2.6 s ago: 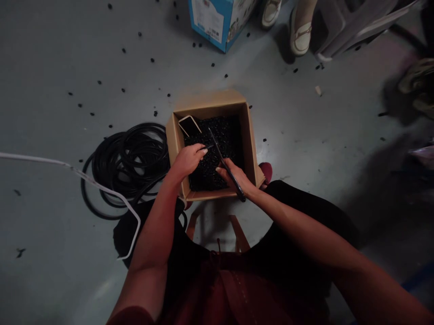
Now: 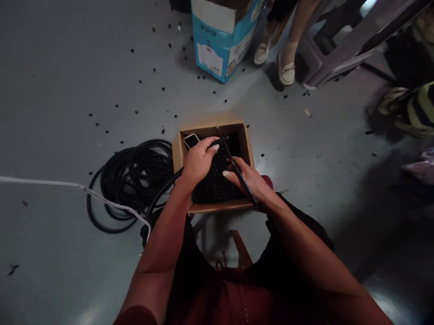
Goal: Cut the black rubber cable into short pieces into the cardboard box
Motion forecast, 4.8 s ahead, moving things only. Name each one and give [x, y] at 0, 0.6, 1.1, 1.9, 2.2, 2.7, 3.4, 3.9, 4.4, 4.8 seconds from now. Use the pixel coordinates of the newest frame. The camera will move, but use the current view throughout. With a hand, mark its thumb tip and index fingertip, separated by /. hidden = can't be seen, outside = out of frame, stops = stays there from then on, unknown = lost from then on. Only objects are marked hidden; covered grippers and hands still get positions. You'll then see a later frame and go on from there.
large black-handled scissors: [235, 165] [234, 164] [232, 168] [223, 182] [229, 168] [225, 169] [227, 170] [227, 169] [226, 169] [223, 176]
black rubber cable: [215, 143] [215, 145] [217, 151] [214, 161] [209, 149] [209, 146] [213, 151] [213, 151] [212, 152] [210, 161]
left hand: [215, 146]/[221, 140] [215, 148]/[222, 143] [216, 154]/[220, 150] [212, 161]/[215, 160] [209, 153]/[214, 145] [209, 150]/[213, 144] [213, 154]/[218, 150] [213, 155]/[218, 151] [211, 155]/[215, 153] [209, 164]/[205, 166]
right hand: [222, 173]/[225, 162] [221, 171]/[224, 160] [222, 172]/[224, 169] [215, 178]/[219, 184] [220, 167]/[221, 172] [216, 175]/[217, 174] [215, 177]/[220, 172] [218, 173]/[220, 175] [219, 176]/[222, 177] [216, 181]/[220, 183]

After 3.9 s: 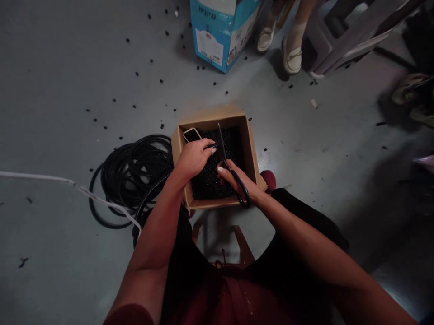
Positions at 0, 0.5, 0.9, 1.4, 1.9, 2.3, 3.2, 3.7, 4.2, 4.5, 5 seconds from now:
large black-handled scissors: [227, 164] [226, 164] [223, 171] [226, 176] [227, 166] [227, 166] [224, 166] [224, 166] [225, 165] [225, 166] [222, 184]
black rubber cable: [212, 145] [211, 146] [209, 156] [212, 150] [211, 142] [211, 145] [210, 145] [211, 146] [212, 148] [212, 149] [214, 167]
left hand: [211, 149]/[217, 145] [210, 150]/[213, 147] [208, 158]/[204, 161] [209, 153]/[210, 156] [209, 146]/[215, 143] [209, 148]/[215, 147] [209, 149]/[215, 148] [209, 149]/[215, 149] [211, 151]/[215, 154] [211, 151]/[214, 154] [212, 173]/[210, 173]
right hand: [217, 169]/[219, 171] [218, 171]/[222, 173] [215, 176]/[220, 179] [217, 174]/[219, 179] [217, 172]/[218, 171] [216, 173]/[216, 171] [213, 175]/[216, 171] [216, 172]/[216, 171] [215, 170]/[218, 172] [217, 171]/[222, 177] [214, 186]/[218, 188]

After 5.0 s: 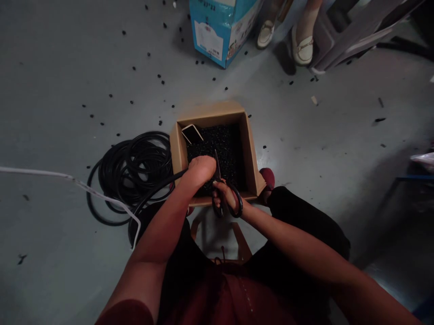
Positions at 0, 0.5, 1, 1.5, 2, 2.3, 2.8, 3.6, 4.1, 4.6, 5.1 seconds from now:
large black-handled scissors: [220, 181] [222, 190] [231, 171] [227, 170] [227, 168] [227, 168] [230, 169] [225, 175] [225, 182] [224, 183] [224, 186]
black rubber cable: [212, 164] [215, 168] [215, 144] [213, 143] [215, 146] [214, 145] [219, 150] [213, 158] [215, 164] [214, 165] [215, 167]
left hand: [210, 170]/[209, 170] [213, 171]/[212, 171] [214, 148]/[217, 142] [211, 148]/[217, 141] [213, 149]/[218, 144] [212, 149]/[219, 143] [216, 152]/[221, 148] [210, 161]/[207, 164] [212, 167]/[208, 168] [212, 168]/[209, 169] [212, 170]/[209, 170]
right hand: [212, 183]/[217, 185] [212, 187]/[218, 190] [222, 170]/[224, 175] [218, 173]/[219, 175] [217, 173]/[218, 173] [218, 172]/[218, 172] [218, 170]/[220, 172] [216, 177]/[219, 182] [216, 183]/[220, 188] [216, 186]/[220, 189] [216, 189]/[221, 191]

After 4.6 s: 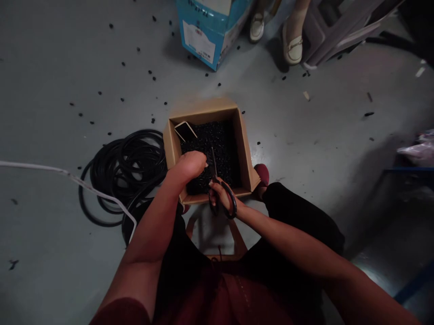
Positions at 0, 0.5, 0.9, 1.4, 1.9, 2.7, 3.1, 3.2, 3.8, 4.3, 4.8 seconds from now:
large black-handled scissors: [217, 180] [216, 183] [218, 188] [229, 172] [227, 159] [224, 159] [225, 158] [224, 159] [224, 163] [221, 168] [221, 177]
black rubber cable: [207, 162] [208, 164] [208, 168] [196, 141] [192, 126] [208, 138] [210, 140] [210, 140] [211, 148] [203, 154] [206, 159]
left hand: [205, 165]/[201, 166] [205, 167]/[202, 167] [204, 173]/[201, 173] [194, 144]/[194, 146] [191, 131]/[196, 122] [208, 141]/[212, 136] [210, 143]/[216, 139] [209, 144]/[215, 139] [208, 151]/[211, 149] [199, 159]/[199, 160] [200, 162]/[202, 163]
right hand: [208, 183]/[213, 186] [209, 185]/[214, 188] [210, 189]/[215, 192] [222, 169]/[221, 173] [222, 157]/[219, 163] [215, 166]/[214, 165] [216, 165]/[215, 165] [216, 166]/[215, 165] [217, 168]/[220, 173] [213, 172]/[219, 178] [212, 179]/[218, 182]

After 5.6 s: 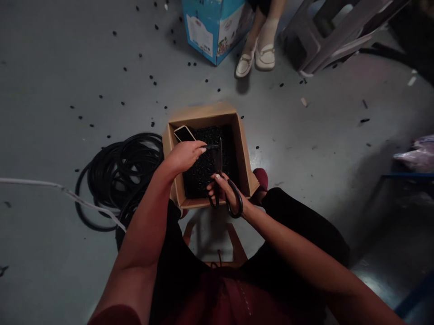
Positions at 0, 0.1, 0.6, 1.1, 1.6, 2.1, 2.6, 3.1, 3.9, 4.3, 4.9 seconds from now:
large black-handled scissors: [221, 174] [222, 174] [222, 172] [223, 171] [222, 171] [222, 171] [222, 170] [222, 170] [220, 176] [218, 180] [217, 184]
black rubber cable: [207, 147] [208, 147] [209, 147] [210, 147] [211, 150] [210, 150] [212, 152] [211, 152] [210, 158] [208, 163] [207, 165]
left hand: [203, 149]/[207, 148] [204, 149]/[208, 148] [205, 149]/[209, 148] [205, 148]/[209, 147] [206, 150]/[210, 150] [206, 151]/[209, 151] [207, 153]/[210, 155] [206, 154]/[210, 156] [207, 160]/[207, 164] [204, 165]/[203, 169] [205, 168]/[203, 172]
right hand: [213, 175]/[212, 179] [214, 174]/[212, 178] [214, 174]/[213, 177] [214, 174]/[213, 176] [213, 175]/[213, 176] [212, 177]/[212, 176] [213, 176]/[212, 176] [215, 174]/[213, 175] [213, 180]/[215, 183] [213, 189]/[214, 185] [213, 193]/[213, 188]

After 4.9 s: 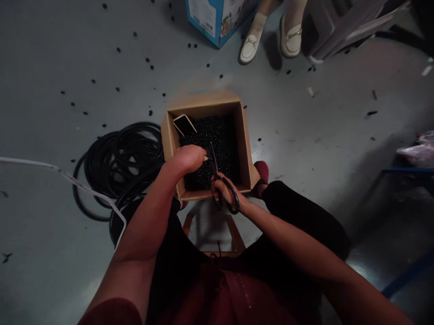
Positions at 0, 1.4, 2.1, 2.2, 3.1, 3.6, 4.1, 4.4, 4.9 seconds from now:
large black-handled scissors: [218, 176] [221, 171] [227, 160] [226, 160] [226, 160] [226, 162] [222, 166] stops
black rubber cable: [207, 156] [207, 147] [211, 136] [212, 136] [216, 144] [205, 148] [202, 151] [202, 152] [204, 139]
left hand: [205, 159]/[204, 163] [203, 148]/[203, 149] [208, 139]/[213, 138] [209, 140]/[214, 139] [213, 147]/[217, 148] [204, 152]/[204, 152] [198, 154]/[197, 159] [199, 155]/[197, 159] [200, 142]/[203, 144]
right hand: [214, 185]/[213, 180] [215, 173]/[215, 173] [216, 167]/[215, 163] [215, 167]/[214, 162] [214, 167]/[215, 164] [217, 166]/[219, 168] [216, 175]/[216, 173] [215, 179]/[216, 177] [214, 171]/[215, 171]

